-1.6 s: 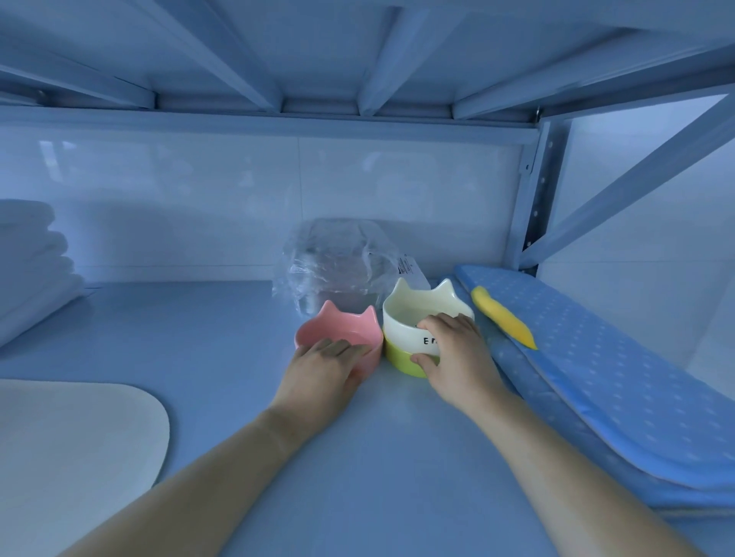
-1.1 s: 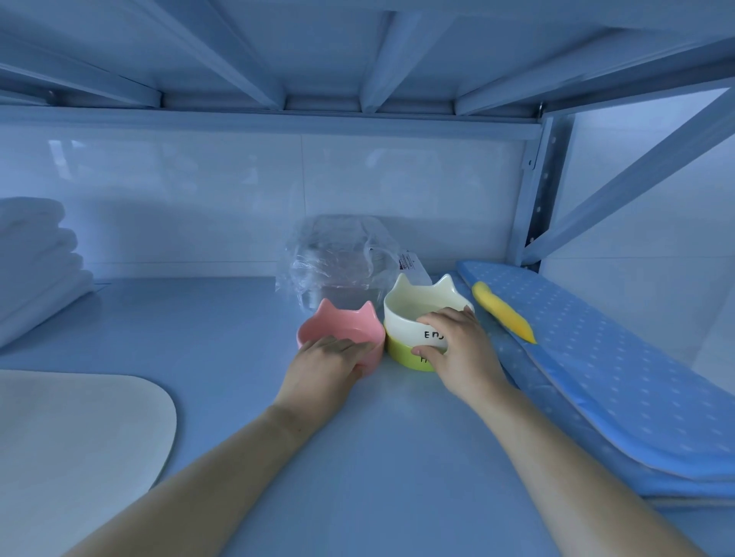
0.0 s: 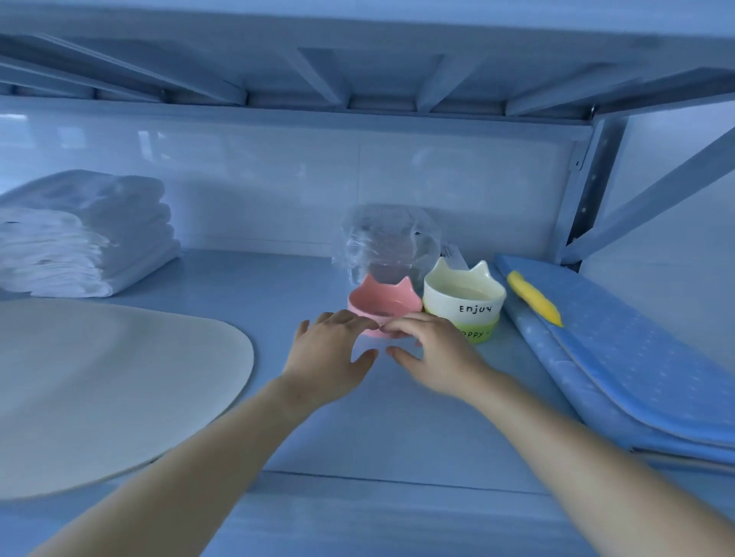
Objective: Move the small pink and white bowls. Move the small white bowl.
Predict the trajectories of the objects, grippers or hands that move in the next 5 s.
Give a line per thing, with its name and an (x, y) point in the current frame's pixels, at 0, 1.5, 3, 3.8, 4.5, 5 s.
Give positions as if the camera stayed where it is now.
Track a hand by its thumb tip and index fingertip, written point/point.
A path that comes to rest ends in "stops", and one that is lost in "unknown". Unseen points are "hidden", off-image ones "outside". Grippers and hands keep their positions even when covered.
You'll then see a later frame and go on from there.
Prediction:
white cat-ear bowl marked Happy: hidden outside outside outside outside (122, 356)
left hand: (372, 345)/(378, 319) outside outside outside outside (164, 398)/(180, 379)
right hand: (387, 346)/(379, 327) outside outside outside outside (183, 393)/(205, 378)

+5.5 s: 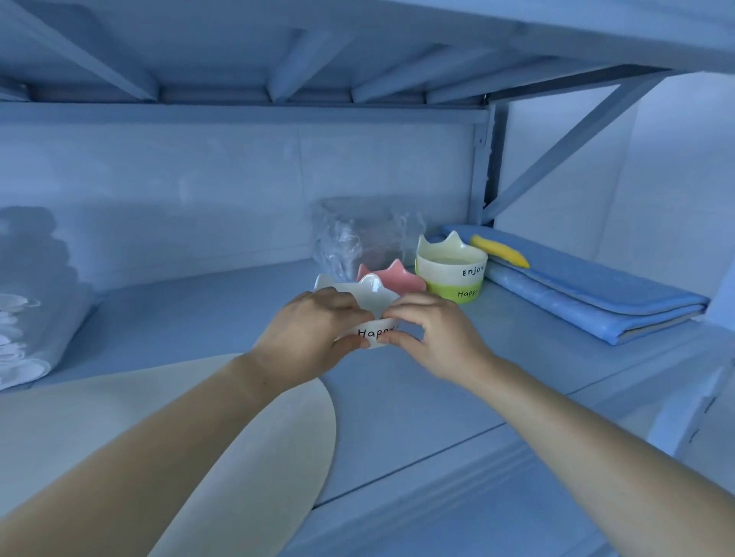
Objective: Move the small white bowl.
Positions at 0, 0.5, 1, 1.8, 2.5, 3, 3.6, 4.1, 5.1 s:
white cat-ear bowl marked Happy: (361, 309) (393, 271) (393, 267) (393, 271) (395, 276) (390, 275) (392, 278) (389, 272) (385, 277)
left hand: (367, 338)/(377, 320) (385, 292)/(403, 278) (387, 295)/(400, 279) (411, 299)/(377, 269) (411, 304)/(383, 273) (409, 296)/(380, 267) (412, 300)/(384, 273) stops
right hand: (378, 331)/(387, 324) (413, 293)/(416, 285) (412, 287)/(413, 279) (412, 297)/(406, 281) (418, 297)/(410, 284) (415, 293)/(404, 278) (416, 298)/(409, 284) stops

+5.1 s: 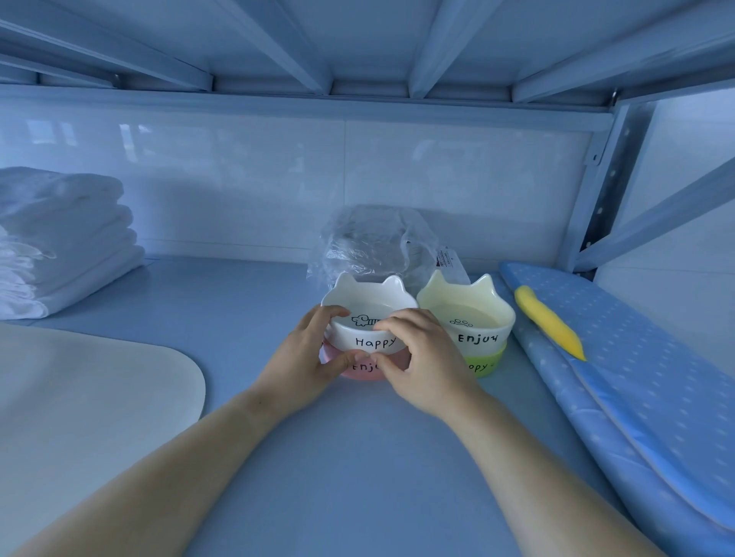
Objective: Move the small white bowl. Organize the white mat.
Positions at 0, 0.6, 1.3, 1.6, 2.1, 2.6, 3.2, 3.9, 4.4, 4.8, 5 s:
white oval mat: (80, 413) (80, 413) (80, 413) (80, 413) outside outside outside outside outside outside outside
left hand: (361, 353)/(349, 311) (367, 349)/(358, 296) (155, 385)/(171, 341) (28, 414)/(58, 376) outside outside outside outside outside outside outside
right hand: (374, 354)/(375, 330) (374, 344)/(371, 323) (171, 380)/(162, 370) (47, 396)/(44, 381) (2, 407)/(18, 371) outside/(3, 396) outside outside outside outside outside

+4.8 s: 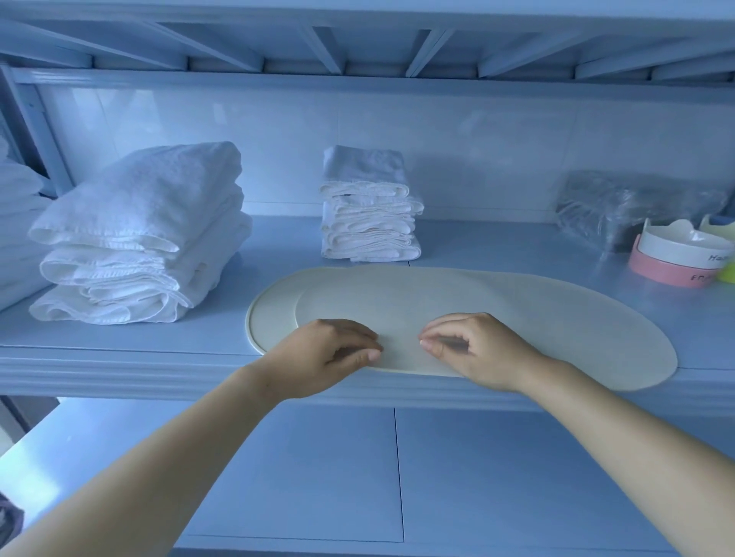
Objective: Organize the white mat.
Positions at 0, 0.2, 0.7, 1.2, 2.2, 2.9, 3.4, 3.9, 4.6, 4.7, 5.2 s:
white oval mat: (454, 324) (456, 324) (457, 326) (459, 328) (488, 320) (512, 321) (543, 323) (536, 324) (558, 319) stops
left hand: (377, 353)/(381, 351) (364, 346)/(381, 335) (340, 345)/(355, 331) (303, 314)/(294, 303) (323, 301)/(341, 252) (423, 283)/(430, 284) (544, 325)/(547, 307) (508, 299)/(509, 286) (527, 314)/(523, 293) (526, 313)/(521, 291) (522, 361)/(523, 321)
right hand: (420, 341)/(417, 345) (412, 336)/(405, 331) (404, 336)/(393, 327) (338, 325)/(326, 314) (395, 320)/(386, 299) (495, 283)/(475, 281) (626, 319)/(592, 315) (557, 331)/(542, 310) (580, 368)/(555, 334) (571, 375)/(548, 334) (544, 359)/(530, 330)

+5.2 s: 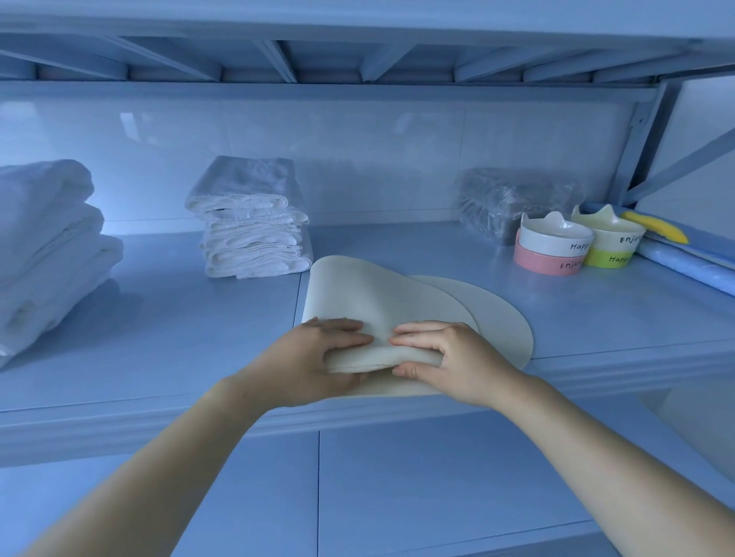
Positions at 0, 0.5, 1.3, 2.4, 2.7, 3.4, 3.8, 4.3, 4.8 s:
white oval mat: (402, 325) (397, 328) (397, 328) (396, 334) (405, 330) (426, 327) (438, 320) (434, 314) (426, 285)
left hand: (368, 374)/(375, 331) (387, 347)/(392, 317) (358, 341)/(381, 323) (358, 341)/(367, 319) (387, 336)/(393, 314) (412, 356)/(421, 352) (444, 402)/(426, 354) (381, 365)/(418, 336) (389, 323)/(426, 295)
right hand: (392, 369)/(387, 339) (439, 336)/(411, 318) (441, 327)/(416, 304) (457, 363)/(424, 347) (484, 355)/(450, 339) (473, 390)/(462, 359) (474, 388)/(457, 362) (492, 350)/(462, 343) (479, 294)/(467, 294)

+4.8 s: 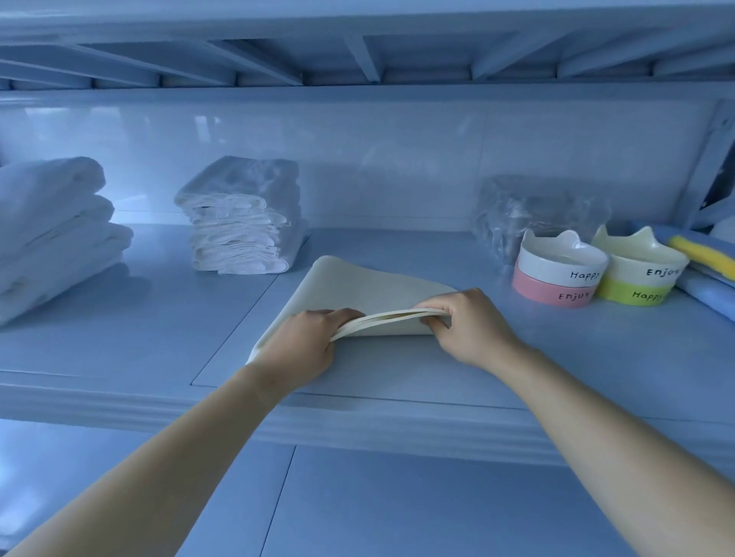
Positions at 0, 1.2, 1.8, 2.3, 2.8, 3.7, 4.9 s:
white oval mat: (365, 301) (389, 290) (403, 308) (397, 319) (392, 325) (396, 328) (406, 310)
left hand: (316, 336)/(365, 312) (366, 330)/(397, 326) (385, 310)/(388, 311) (369, 286)/(362, 261) (368, 274)/(359, 248) (363, 267)/(357, 244) (375, 272)/(370, 236)
right hand: (426, 318)/(412, 317) (448, 323)/(424, 321) (420, 325)/(418, 323) (397, 296)/(395, 292) (386, 280)/(389, 268) (400, 261)/(407, 260) (400, 284)/(402, 267)

